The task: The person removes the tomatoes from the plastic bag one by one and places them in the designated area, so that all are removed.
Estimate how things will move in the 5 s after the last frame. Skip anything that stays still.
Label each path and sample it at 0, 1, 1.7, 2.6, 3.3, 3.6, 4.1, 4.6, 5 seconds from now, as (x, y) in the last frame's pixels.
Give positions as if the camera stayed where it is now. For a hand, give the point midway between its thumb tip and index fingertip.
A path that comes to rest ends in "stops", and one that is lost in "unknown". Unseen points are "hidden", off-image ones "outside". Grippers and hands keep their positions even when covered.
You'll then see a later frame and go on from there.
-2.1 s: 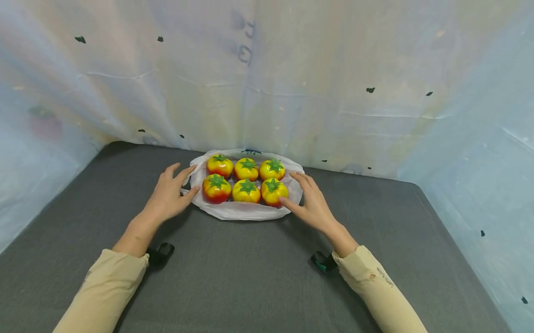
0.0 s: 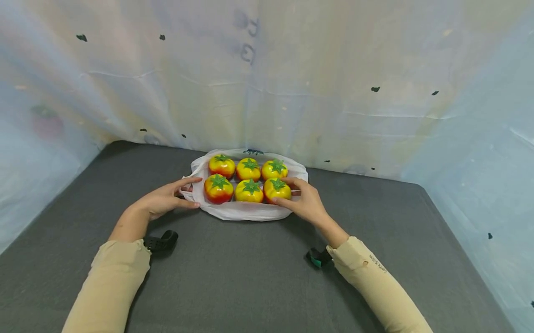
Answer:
yellow-red tomato: (277, 191) (300, 175) (319, 169) (326, 173) stops
right hand: (274, 191) (299, 174) (318, 166) (325, 171) (325, 172) (327, 170) (329, 161) (313, 159) (300, 158)

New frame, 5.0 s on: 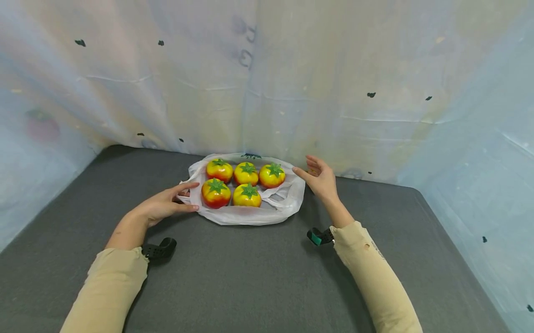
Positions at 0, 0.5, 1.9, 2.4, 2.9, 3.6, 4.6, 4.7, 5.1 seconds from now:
yellow-red tomato: (272, 176) (272, 176) (271, 175) (273, 174) (281, 171) (293, 172) (320, 174) (324, 174) (339, 170)
right hand: (297, 162) (280, 165) (269, 171) (271, 170) (279, 168) (293, 167) (320, 171) (325, 170) (339, 168)

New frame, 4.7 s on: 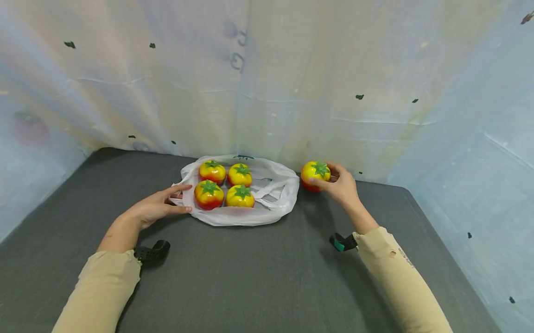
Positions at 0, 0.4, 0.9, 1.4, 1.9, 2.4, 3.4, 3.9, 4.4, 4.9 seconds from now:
yellow-red tomato: (315, 174) (330, 170) (343, 174) (342, 180) (341, 184) stops
right hand: (316, 170) (331, 168) (344, 171) (344, 178) (342, 183) (343, 183) (341, 170) (326, 169) (309, 171) (298, 172)

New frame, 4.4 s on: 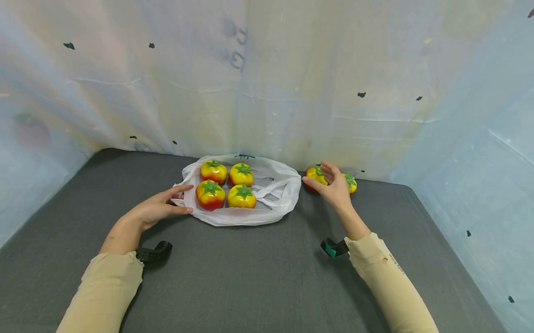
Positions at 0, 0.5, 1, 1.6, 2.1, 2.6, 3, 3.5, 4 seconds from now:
right hand: (311, 170) (300, 172) (284, 174) (269, 179) (258, 183) (247, 188) (243, 191) (241, 195) (241, 196)

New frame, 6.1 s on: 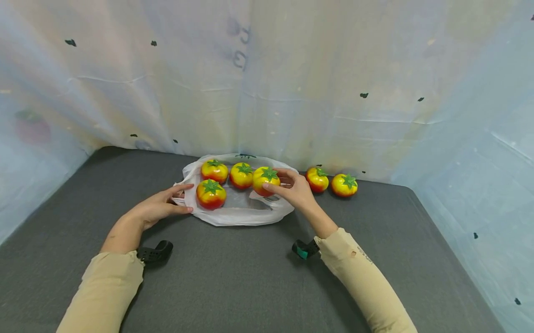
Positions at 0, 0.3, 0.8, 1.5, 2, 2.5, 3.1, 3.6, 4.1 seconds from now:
yellow-red tomato: (266, 181) (273, 180) (283, 179) (299, 178) (310, 183) (317, 183) (326, 186) (334, 185) (344, 182)
right hand: (265, 178) (273, 177) (283, 176) (299, 175) (310, 179) (317, 180) (326, 182) (335, 181) (347, 179)

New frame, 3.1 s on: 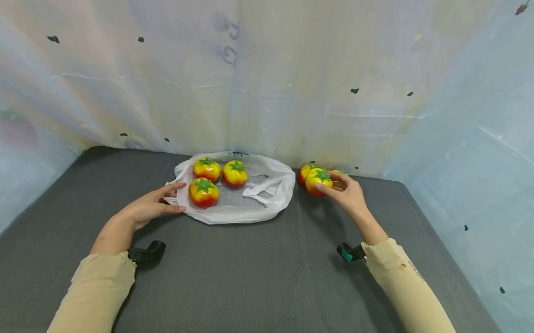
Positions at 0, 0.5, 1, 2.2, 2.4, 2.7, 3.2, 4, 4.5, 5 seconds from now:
yellow-red tomato: (319, 182) (327, 182) (337, 179) (363, 174) (366, 176) (368, 182) (362, 187) (363, 190) stops
right hand: (319, 179) (328, 178) (340, 175) (367, 170) (371, 172) (372, 178) (365, 183) (366, 185) (372, 182) (372, 172)

